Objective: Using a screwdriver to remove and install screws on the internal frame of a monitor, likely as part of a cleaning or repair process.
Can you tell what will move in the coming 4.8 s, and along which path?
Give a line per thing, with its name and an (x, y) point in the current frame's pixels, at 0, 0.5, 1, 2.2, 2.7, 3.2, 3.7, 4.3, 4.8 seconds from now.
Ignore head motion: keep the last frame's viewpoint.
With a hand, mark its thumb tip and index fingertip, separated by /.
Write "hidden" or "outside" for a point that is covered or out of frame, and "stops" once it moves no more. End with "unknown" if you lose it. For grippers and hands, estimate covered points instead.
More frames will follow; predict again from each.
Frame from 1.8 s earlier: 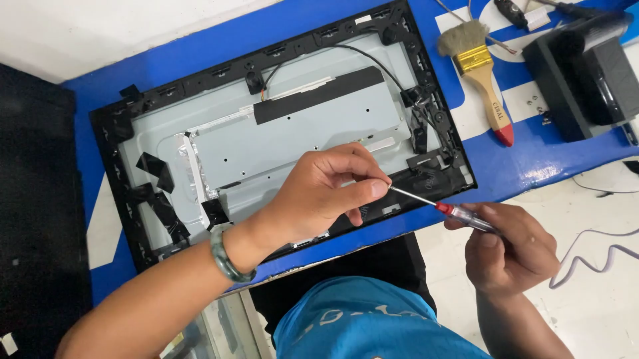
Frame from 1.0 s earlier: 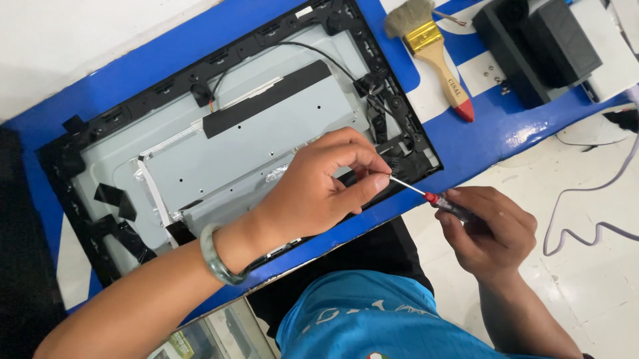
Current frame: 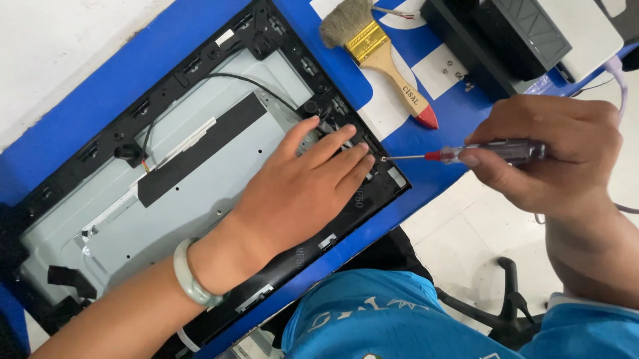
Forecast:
screwdriver with clear handle and red collar: (457, 155) (432, 151) (414, 162) (379, 159) (379, 158) (390, 157) (391, 152) (391, 167) (386, 162)
small silver screw: (383, 160) (373, 156) (370, 157) hidden hidden hidden hidden hidden hidden
left hand: (344, 175)/(367, 158) (334, 186)/(353, 169) (338, 186)/(352, 173) (366, 157)/(364, 166) (357, 156)/(366, 169) (366, 161)/(367, 178) (363, 158)/(372, 164) (394, 176)/(387, 158) (385, 172)/(399, 155)
right hand: (462, 161)/(477, 145) (415, 165)/(438, 143) (403, 182)/(418, 159) (374, 179)/(369, 154) (383, 181)/(372, 154) (380, 186)/(417, 164) (385, 187)/(390, 136) (378, 188)/(393, 147) (400, 171)/(391, 143)

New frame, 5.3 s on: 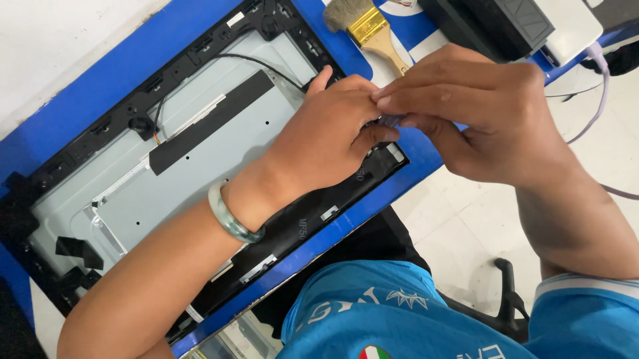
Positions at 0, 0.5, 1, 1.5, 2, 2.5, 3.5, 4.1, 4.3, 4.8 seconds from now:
screwdriver with clear handle and red collar: (389, 120) (393, 113) (391, 124) (387, 126) (376, 117) (454, 97) (579, 64) (502, 93) (477, 102) (413, 126)
left hand: (391, 128)/(398, 129) (385, 122)/(405, 115) (413, 152)/(403, 107) (381, 127)/(395, 126) (370, 121)/(392, 118) (391, 134)/(389, 138) (342, 113)/(360, 78) (221, 207)/(222, 170) (206, 224)/(206, 186) (302, 211)/(310, 191)
right hand: (405, 103)/(387, 106) (383, 148)/(408, 82) (411, 113)/(393, 107) (395, 105)/(412, 129) (362, 138)/(378, 99) (395, 117)/(389, 122) (579, 87)/(563, 76) (448, 72)/(456, 59) (445, 79)/(451, 55) (379, 129)/(373, 129)

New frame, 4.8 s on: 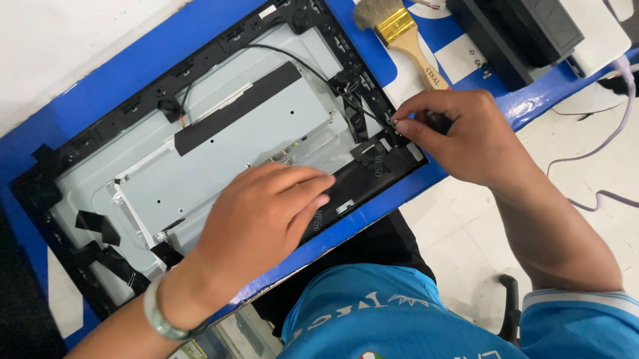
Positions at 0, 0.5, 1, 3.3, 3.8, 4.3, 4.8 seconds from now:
screwdriver with clear handle and red collar: (436, 122) (444, 171) (444, 170) hidden (247, 220) (145, 290) (33, 346)
small silver screw: (394, 122) (401, 140) (399, 147) hidden hidden outside (105, 322)
left hand: (322, 196)/(331, 178) (397, 143)/(402, 127) (397, 147)/(397, 139) (293, 47)/(297, 54) (136, 296)/(144, 295) outside (100, 326)/(100, 318)
right hand: (401, 123)/(396, 122) (406, 142)/(396, 144) (402, 147)/(394, 149) unknown

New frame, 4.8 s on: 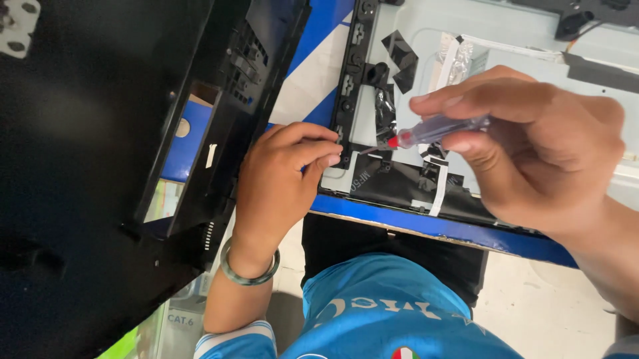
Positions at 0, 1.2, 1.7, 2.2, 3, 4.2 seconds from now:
screwdriver with clear handle and red collar: (411, 137) hidden hidden hidden (395, 131) (360, 142)
left hand: (331, 153)/(341, 147) (322, 146)/(325, 141) (324, 150)/(330, 146) (326, 154)/(337, 146) (326, 158)/(337, 144) (323, 165)/(326, 154)
right hand: (454, 139)/(459, 105) (344, 161)/(355, 128) (342, 167)/(356, 130) (358, 154)/(360, 113) (400, 126)/(386, 103) (399, 142)/(378, 128)

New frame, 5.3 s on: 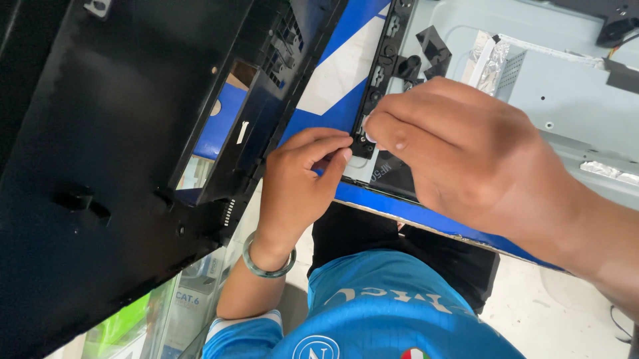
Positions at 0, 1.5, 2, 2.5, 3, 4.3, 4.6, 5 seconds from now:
screwdriver with clear handle and red collar: (371, 136) (372, 142) (368, 140) (364, 137) hidden (579, 142) outside outside
left hand: (347, 152)/(352, 140) (377, 159)/(384, 104) (363, 137)/(383, 128) (364, 139)/(370, 141) (375, 144)/(378, 132) (386, 168)/(403, 154) (551, 236)/(556, 220) (608, 276)/(611, 258)
right hand: (405, 121)/(376, 125) (380, 158)/(382, 140) (402, 147)/(362, 132) (368, 152)/(397, 126) (418, 156)/(381, 128) (623, 157)/outside outside outside

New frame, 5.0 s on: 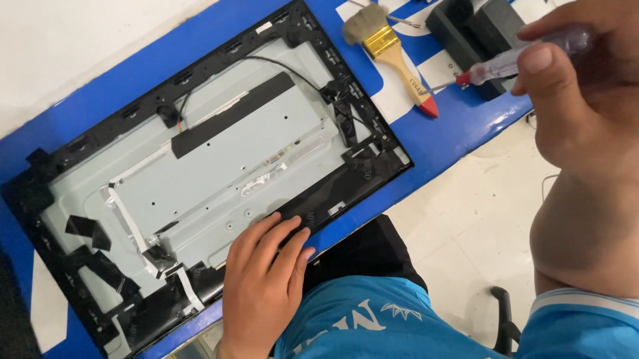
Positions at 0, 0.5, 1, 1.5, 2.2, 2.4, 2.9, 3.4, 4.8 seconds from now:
screwdriver with clear handle and red collar: (485, 72) (464, 55) hidden hidden (422, 52) (402, 36) outside outside hidden
opened monitor with black frame and metal back: (216, 177) (216, 177) (216, 177) (216, 177) (213, 165) (218, 172) (217, 161) (217, 161) (217, 170)
small silver screw: hidden hidden hidden hidden hidden hidden (309, 7) outside outside
left hand: (309, 250)/(307, 231) (297, 269)/(301, 250) (256, 281)/(258, 257) (238, 216)/(208, 151) (235, 185)/(211, 108) (236, 190)/(216, 113) (254, 64)/(255, 39) outside outside
right hand: (528, 49)/(531, 31) (452, 62)/(461, 41) (453, 91)/(452, 58) (443, 83)/(456, 86) (411, 49)/(416, 51) (380, 34)/(383, 32) outside/(316, 4) outside outside

